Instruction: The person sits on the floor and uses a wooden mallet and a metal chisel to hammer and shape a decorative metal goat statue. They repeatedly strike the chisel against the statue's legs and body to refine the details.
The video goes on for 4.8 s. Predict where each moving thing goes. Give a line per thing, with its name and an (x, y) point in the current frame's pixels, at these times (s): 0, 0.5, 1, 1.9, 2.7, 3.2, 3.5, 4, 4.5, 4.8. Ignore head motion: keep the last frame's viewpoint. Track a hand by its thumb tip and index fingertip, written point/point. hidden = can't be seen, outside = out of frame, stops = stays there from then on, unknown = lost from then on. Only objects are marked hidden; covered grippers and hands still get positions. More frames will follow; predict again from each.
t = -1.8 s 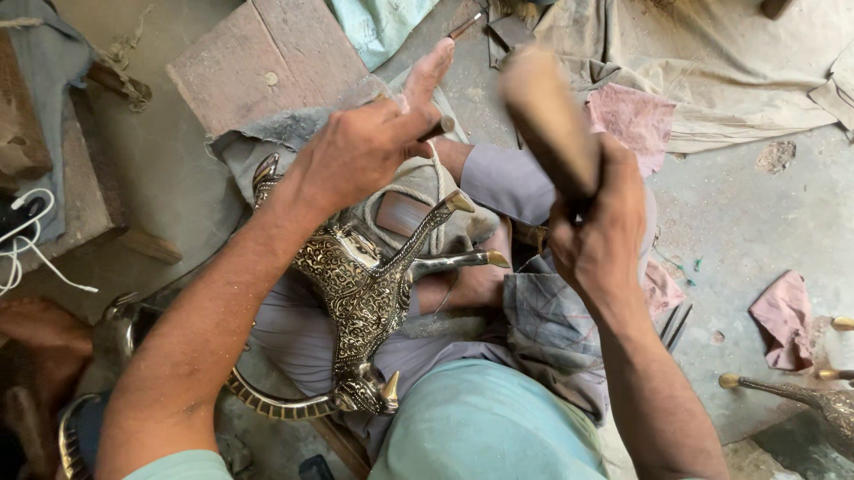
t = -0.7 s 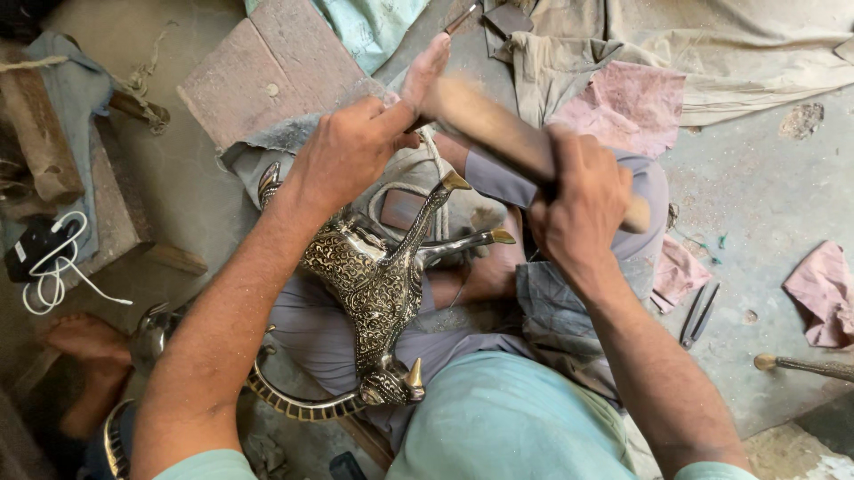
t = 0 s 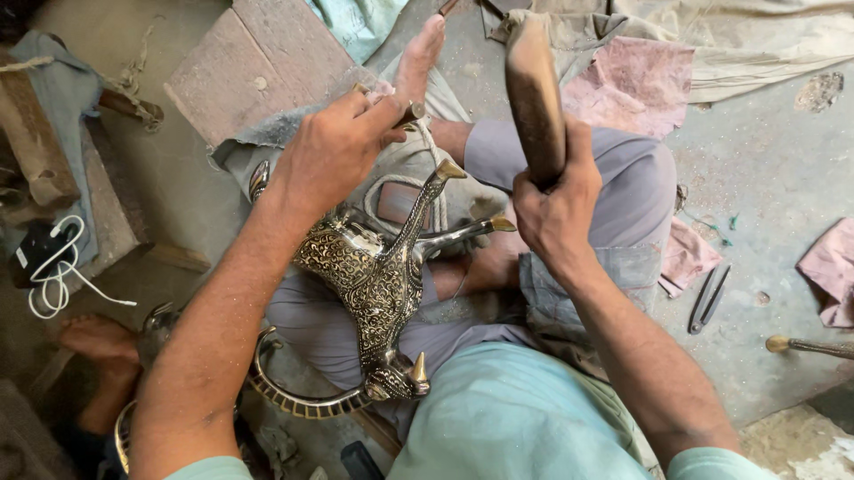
wooden mallet: (536, 113) (512, 139) (504, 161) (510, 118) (499, 101) (475, 129) (465, 96) (467, 123) (452, 90) (443, 89)
metal chisel: (400, 117) (400, 116) (394, 115) (380, 114) (355, 115) (348, 126) (346, 124) (339, 132) (329, 130) (322, 137)
left hand: (402, 136)/(399, 103) (403, 137)/(399, 111) (389, 132)/(392, 98) (382, 137)/(376, 106) (366, 137)/(347, 110) (361, 139)/(340, 112) (358, 141)/(338, 112) (353, 147)/(332, 120) (341, 152)/(319, 128) (338, 154)/(315, 130)
right hand: (533, 173)/(544, 122) (530, 182)/(541, 129) (524, 195)/(542, 138) (522, 182)/(527, 123) (517, 154)/(511, 99) (505, 152)/(497, 91) (508, 148)/(495, 88) (496, 145)/(488, 82) (477, 131)/(471, 89) (481, 130)/(456, 79)

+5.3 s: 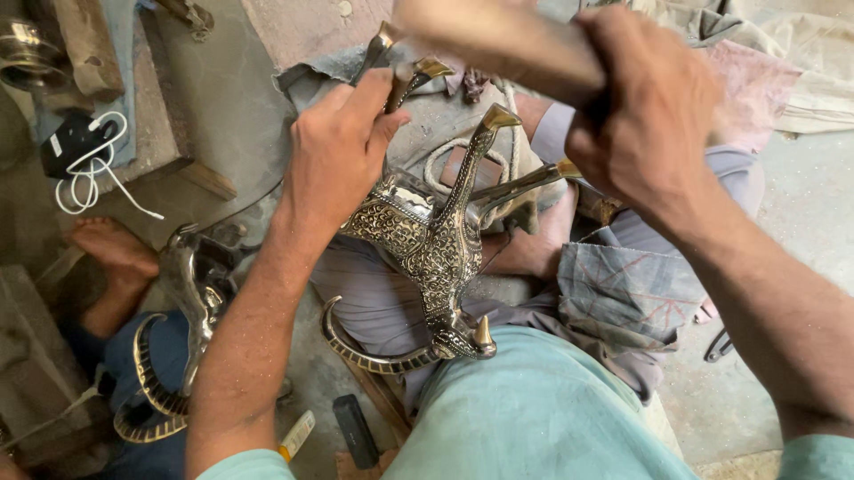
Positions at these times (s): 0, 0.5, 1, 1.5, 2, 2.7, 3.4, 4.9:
wooden mallet: (547, 56) (558, 57) (507, 36) (496, 21) (493, 35) (516, 61) (497, 59) (486, 61)
metal chisel: (396, 91) (390, 94) (369, 107) (368, 113) (366, 117) (370, 126) (370, 147) hidden
left hand: (408, 113)/(388, 82) (402, 115)/(375, 92) (381, 125)/(361, 98) (379, 136)/(358, 102) (380, 138)/(359, 108) (387, 136)/(365, 131) (389, 150)/(370, 147) (382, 169)/(362, 159)
right hand: (604, 104)/(584, 43) (588, 81)/(569, 33) (548, 65)/(528, 5) (535, 50)/outside (520, 40)/outside (544, 80)/(533, 33) (517, 51)/(494, 14) (501, 74)/(475, 21)

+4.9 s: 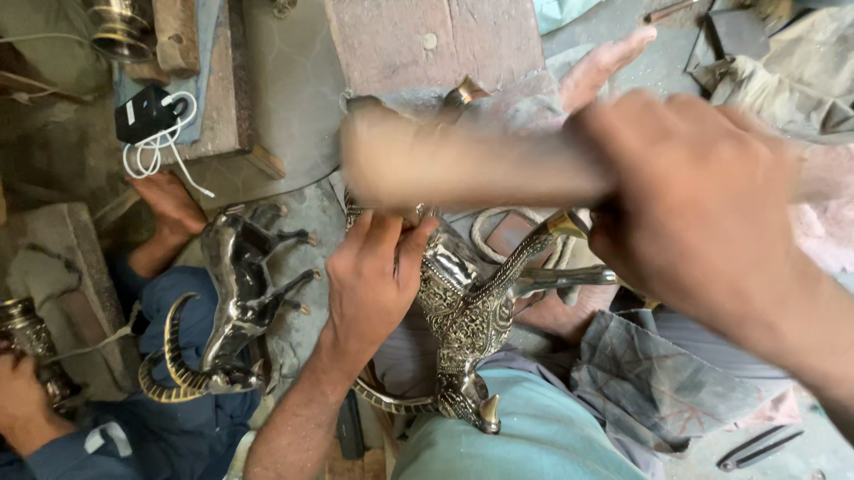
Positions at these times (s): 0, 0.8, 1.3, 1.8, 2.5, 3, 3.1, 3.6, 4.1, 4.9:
wooden mallet: (587, 167) (585, 193) (593, 194) (547, 258) (602, 363) (426, 450) (426, 450) (426, 450) (426, 450) (642, 322)
metal chisel: hidden hidden hidden hidden (353, 291) (347, 308) (350, 304) (348, 321) (338, 313) (474, 94)
left hand: (430, 224)/(411, 209) (420, 239)/(408, 224) (412, 248)/(405, 237) (433, 283)/(420, 253) (383, 293)/(363, 280) (373, 305)/(352, 295) (374, 304)/(355, 293) (374, 317)/(353, 304) (368, 305)/(345, 298) (495, 130)/(479, 65)
right hand: (600, 186)/(593, 130) (609, 192)/(595, 157) (602, 217)/(577, 162) (576, 231)/(578, 182) (614, 378)/(637, 338) outside outside outside/(405, 444) outside/(439, 442) (625, 355)/(663, 342)

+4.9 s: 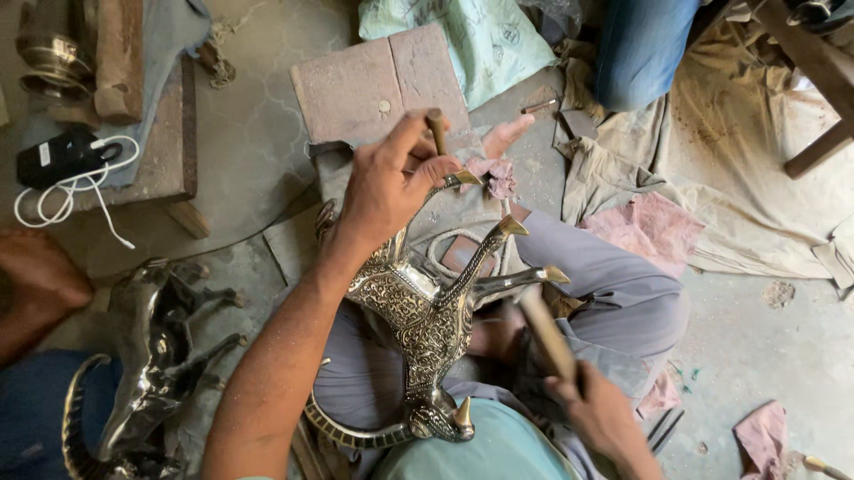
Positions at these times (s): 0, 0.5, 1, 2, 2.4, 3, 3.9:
wooden mallet: (555, 349) (616, 198) (611, 155) (599, 175) (593, 169) (581, 179) (579, 175)
metal chisel: (438, 136) (451, 165) (449, 160) (440, 167) (443, 166) (435, 181) (417, 187)
left hand: (454, 159)/(440, 119) (456, 172)/(461, 139) (455, 176)/(456, 142) (452, 180)/(448, 140) (455, 185)/(449, 145) (445, 194)/(436, 166) (430, 200)/(419, 168)
right hand: (551, 377)/(574, 365) (629, 203)/(647, 163) (628, 183)/(640, 132) (609, 178)/(619, 139) (608, 185)/(608, 138) (597, 203)/(594, 152) (591, 184)/(580, 140)

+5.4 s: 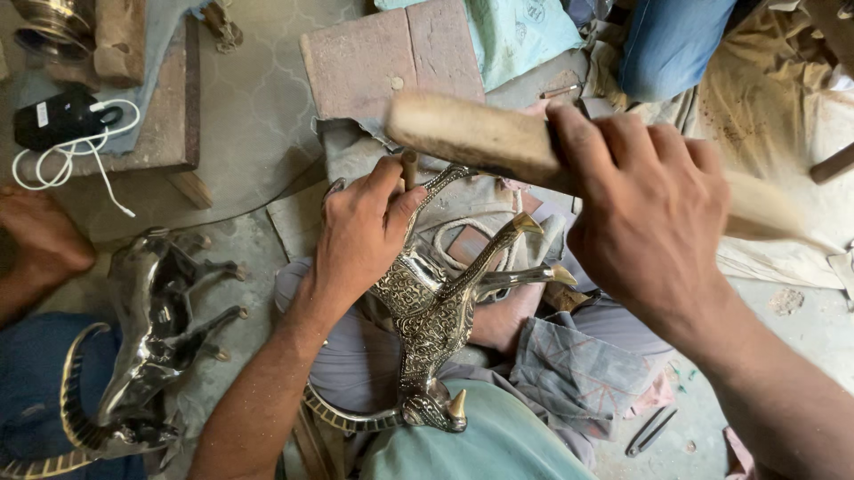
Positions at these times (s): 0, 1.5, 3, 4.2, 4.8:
wooden mallet: (594, 165) (568, 153) (558, 165) (575, 195) (606, 231)
metal chisel: (408, 173) (392, 188) (378, 216) hidden (296, 288)
left hand: (422, 191)/(403, 171) (406, 196)/(385, 186) (396, 217)/(382, 215) (397, 271)/(388, 246) (330, 274)/(315, 268)
right hand: (588, 172)/(566, 105) (529, 142)/(496, 94) (529, 162)/(514, 131) (511, 199)/(499, 167) (627, 250)/(626, 218)

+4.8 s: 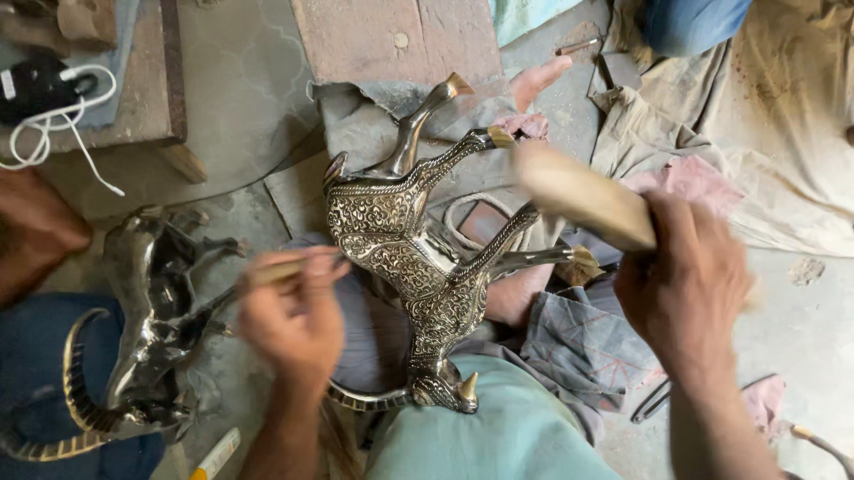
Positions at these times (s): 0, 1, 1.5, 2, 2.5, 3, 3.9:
wooden mallet: (621, 217) (520, 341) (662, 381) (780, 244) (513, 261) (654, 195) hidden
metal chisel: (283, 272) (268, 325) (344, 238) (372, 239) (336, 256) (298, 273) (310, 339)
engraved metal goat statue: (414, 273) (414, 273) (414, 273) (414, 273) (414, 273) (414, 273) (428, 300)
left hand: (321, 257)/(304, 250) (281, 339)/(291, 336) (380, 236)/(358, 225) (408, 238)/(390, 231) (416, 213)/(405, 218) (336, 262)/(320, 257) (339, 397)/(379, 357)
right hand: (641, 239)/(645, 206) (519, 355)/(536, 329) (656, 423)/(693, 370) (662, 358)/(853, 325) (520, 279)/(482, 226) (626, 267)/(683, 252) (544, 433)/(546, 342)

